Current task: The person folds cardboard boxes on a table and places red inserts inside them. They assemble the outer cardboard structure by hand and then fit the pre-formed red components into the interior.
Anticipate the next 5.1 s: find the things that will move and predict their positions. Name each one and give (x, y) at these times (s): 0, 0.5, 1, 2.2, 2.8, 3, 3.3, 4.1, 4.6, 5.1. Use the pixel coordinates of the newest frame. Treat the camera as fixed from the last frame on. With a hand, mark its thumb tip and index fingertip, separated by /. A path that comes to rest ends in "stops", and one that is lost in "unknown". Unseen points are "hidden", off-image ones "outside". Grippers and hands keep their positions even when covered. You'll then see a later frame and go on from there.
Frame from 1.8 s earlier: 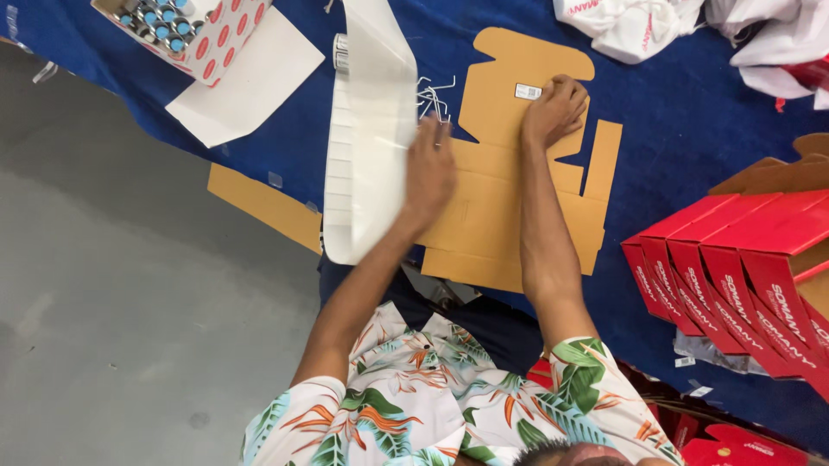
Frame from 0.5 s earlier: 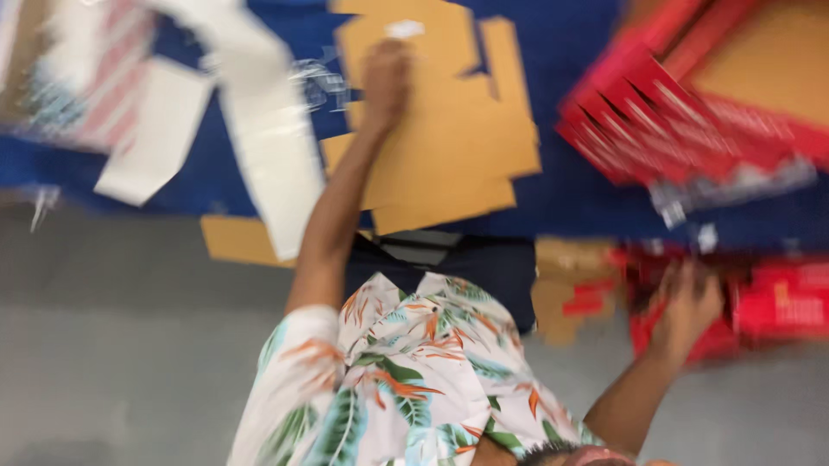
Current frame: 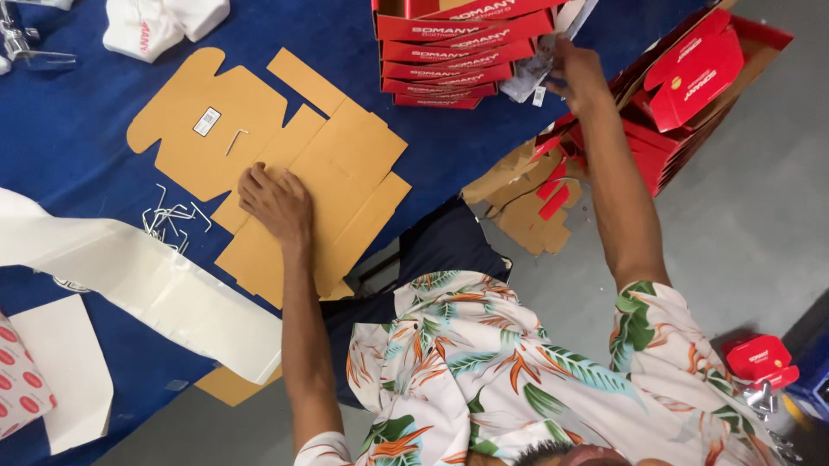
small metal Allen key: (234, 141) (234, 141) (234, 141) (234, 141) (234, 141) (234, 141) (234, 141) (234, 141) (234, 141) (240, 100)
piece of clear tape: hidden hidden hidden (584, 79) (582, 44) (579, 48) (572, 88) (559, 105) (367, 131) (233, 69)
left hand: (286, 170)/(264, 163) (280, 176)/(262, 174) (287, 168)/(273, 169) (281, 168)/(267, 167) (281, 168)/(268, 167) (283, 169)/(269, 168) (283, 167)/(270, 166) (314, 150)/(296, 141) (374, 117)/(375, 115) (229, 48)/(222, 48)
right hand: (561, 39)/(551, 49) (532, 24)/(525, 25) (528, 42)/(533, 40) (601, 55)/(594, 67) (601, 32)/(590, 39) (596, 40)/(585, 48) (586, 57)/(579, 68) (569, 88)/(555, 98) (385, 132)/(378, 133) (247, 60)/(255, 33)

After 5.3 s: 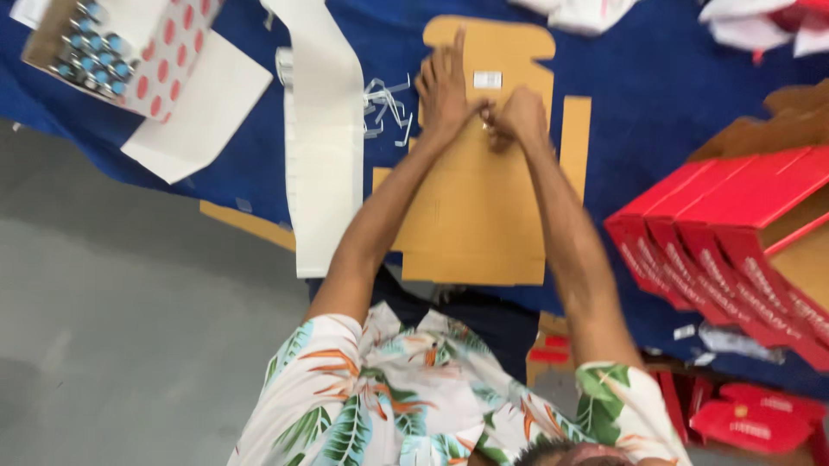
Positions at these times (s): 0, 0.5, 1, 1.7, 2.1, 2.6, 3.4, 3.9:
brown and red cardboard box blank: (477, 171) (477, 171) (485, 178) (479, 186) (481, 207) (475, 197) (475, 173) (470, 181)
small metal Allen key: (484, 145) (488, 114) (487, 124) (487, 124) hidden hidden hidden hidden
left hand: (487, 103)/(464, 42) (492, 105)/(457, 35) (440, 105)/(447, 75) (436, 171)/(442, 157) (435, 271)/(442, 192) (429, 266)/(435, 184) (440, 255)/(426, 177) (432, 258)/(410, 184)
right hand: (485, 117)/(509, 114) (484, 135)/(518, 107) (473, 257)/(489, 198) (493, 283)/(489, 270) (469, 254)/(469, 247) (520, 240)/(517, 228) (565, 168)/(591, 151) (538, 138)/(554, 92)

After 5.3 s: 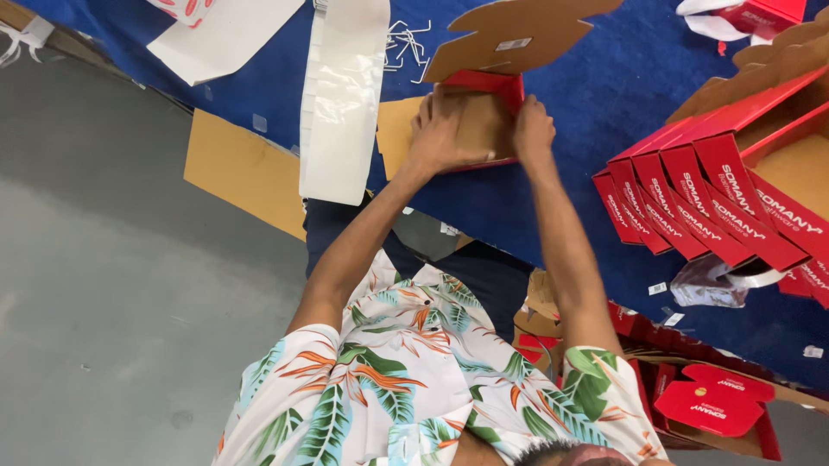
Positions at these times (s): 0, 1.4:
left hand: (486, 151)/(462, 90) (409, 77)/(402, 52)
right hand: (520, 117)/(526, 102) (442, 127)/(437, 93)

